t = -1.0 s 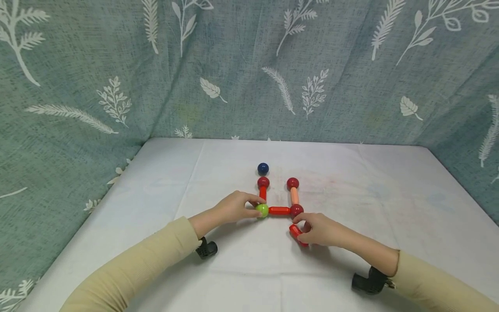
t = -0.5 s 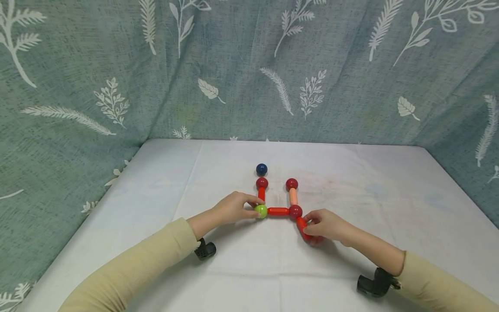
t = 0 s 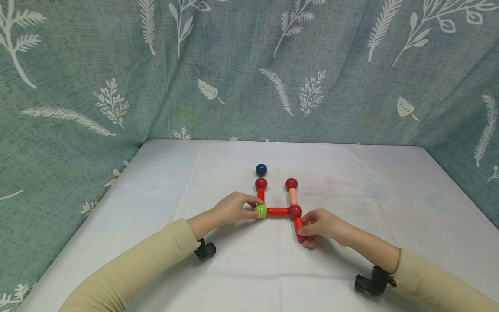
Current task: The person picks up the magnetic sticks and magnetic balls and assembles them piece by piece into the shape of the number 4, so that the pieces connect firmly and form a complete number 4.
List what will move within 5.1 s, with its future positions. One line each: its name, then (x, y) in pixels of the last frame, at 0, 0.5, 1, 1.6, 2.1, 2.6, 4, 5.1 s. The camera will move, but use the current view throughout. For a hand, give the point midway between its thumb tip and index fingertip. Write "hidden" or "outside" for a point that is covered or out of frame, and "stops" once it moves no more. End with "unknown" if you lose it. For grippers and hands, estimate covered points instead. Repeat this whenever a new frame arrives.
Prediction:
right hand: (288, 229) (287, 230) (292, 212) (283, 212) (283, 213) (283, 212) (258, 166) (257, 169)

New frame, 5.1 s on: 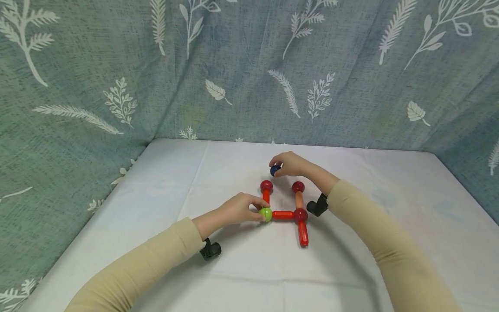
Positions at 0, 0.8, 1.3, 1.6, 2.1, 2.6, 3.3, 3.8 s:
blue magnetic ball: (275, 171) (313, 231) (314, 255) stops
left hand: (258, 214) (259, 214) (260, 212) (276, 207) (294, 212) (295, 214) (295, 214) (297, 222)
right hand: (263, 171) (299, 232) (301, 257) (301, 257) (302, 253) stops

